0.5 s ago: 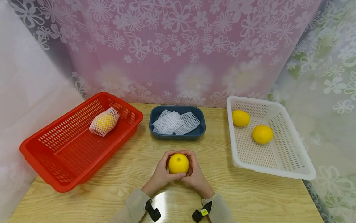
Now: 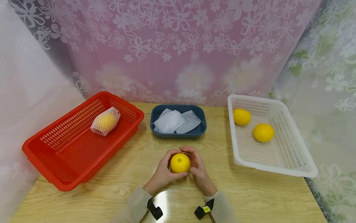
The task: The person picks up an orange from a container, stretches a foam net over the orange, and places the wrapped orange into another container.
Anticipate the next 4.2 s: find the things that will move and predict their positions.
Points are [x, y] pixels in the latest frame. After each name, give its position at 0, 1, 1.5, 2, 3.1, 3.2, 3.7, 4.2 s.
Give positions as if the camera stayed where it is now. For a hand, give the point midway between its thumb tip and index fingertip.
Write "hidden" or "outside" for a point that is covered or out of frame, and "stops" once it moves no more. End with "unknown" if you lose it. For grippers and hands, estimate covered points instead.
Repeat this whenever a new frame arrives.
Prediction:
white foam net: [170, 121] [170, 121] [168, 123] [168, 121] [193, 121] [194, 122] [189, 138] [187, 144]
right hand: [190, 159] [178, 122] [176, 127] [180, 121] [198, 126] [200, 127] [194, 141] [193, 150]

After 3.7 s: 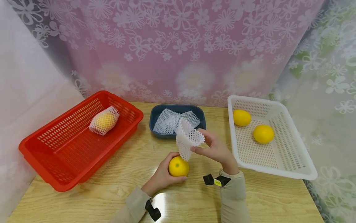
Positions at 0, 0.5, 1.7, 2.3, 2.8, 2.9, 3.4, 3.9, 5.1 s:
white foam net: [188, 139] [186, 145] [166, 164] [175, 170] [174, 171] [174, 172] [178, 178] [179, 178] [180, 169]
left hand: [188, 165] [187, 164] [172, 153] [177, 158] [176, 164] [177, 164] [165, 176] [167, 176] [171, 159]
right hand: [194, 142] [192, 151] [177, 159] [174, 157] [181, 156] [181, 156] [181, 160] [185, 158] [190, 154]

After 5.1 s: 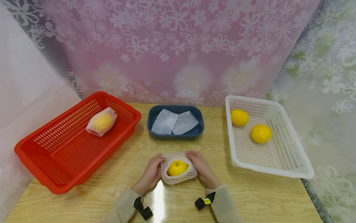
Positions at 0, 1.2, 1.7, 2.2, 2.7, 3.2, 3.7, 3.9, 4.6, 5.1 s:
orange: [178, 168] [177, 168] [177, 166] [178, 166] [179, 165] [172, 159] [167, 156] [166, 156] [169, 159] [171, 155]
white foam net: [179, 170] [178, 168] [178, 168] [180, 168] [181, 167] [175, 163] [170, 159] [168, 159] [170, 160] [172, 157]
left hand: [169, 160] [171, 154] [173, 154] [184, 166] [185, 166] [180, 159] [174, 153] [171, 151] [169, 150] [169, 146]

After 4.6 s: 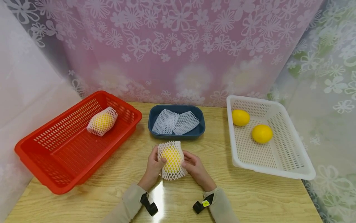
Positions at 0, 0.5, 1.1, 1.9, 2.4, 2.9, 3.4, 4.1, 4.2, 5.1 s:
orange: [171, 159] [173, 155] [171, 157] [175, 163] [177, 157] [176, 156] [174, 153] [172, 156] [172, 156] [179, 158]
white foam net: [171, 160] [173, 157] [172, 160] [174, 165] [177, 158] [177, 157] [174, 155] [173, 158] [172, 158] [179, 159]
left hand: [170, 151] [170, 146] [177, 154] [170, 148] [179, 152] [179, 154] [176, 151] [175, 152] [174, 153] [179, 154]
right hand: [182, 156] [185, 154] [183, 158] [180, 160] [185, 157] [185, 156] [185, 153] [187, 152] stops

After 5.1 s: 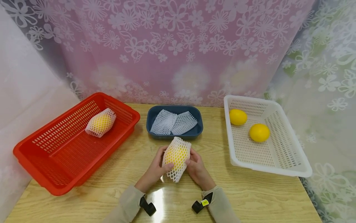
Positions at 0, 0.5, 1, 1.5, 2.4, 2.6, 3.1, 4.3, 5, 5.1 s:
orange: [177, 157] [179, 155] [177, 154] [176, 154] [175, 154] [175, 153] [157, 153] [80, 120] [107, 120] [108, 120]
white foam net: [177, 159] [179, 156] [178, 154] [176, 153] [176, 154] [176, 153] [158, 153] [80, 120] [109, 120] [110, 120]
left hand: [177, 153] [176, 153] [172, 151] [174, 152] [173, 153] [172, 150] [159, 148] [92, 117] [114, 118] [115, 120]
right hand: [186, 151] [189, 147] [190, 149] [188, 150] [187, 150] [187, 149] [171, 149] [130, 138] [124, 140] [124, 140]

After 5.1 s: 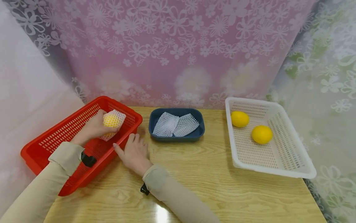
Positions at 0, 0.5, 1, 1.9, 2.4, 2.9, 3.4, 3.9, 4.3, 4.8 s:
orange: [111, 123] [118, 126] [119, 128] [120, 130] stops
white foam net: [113, 123] [121, 126] [121, 128] [122, 130] stops
left hand: [118, 122] [123, 124] [123, 126] [127, 128] [125, 134] [123, 135] [142, 136] [176, 137] [209, 136] [232, 140]
right hand: [126, 142] [127, 142] [127, 142] [126, 142] [127, 142] [132, 138] [155, 136] [195, 140] [231, 142] [261, 127]

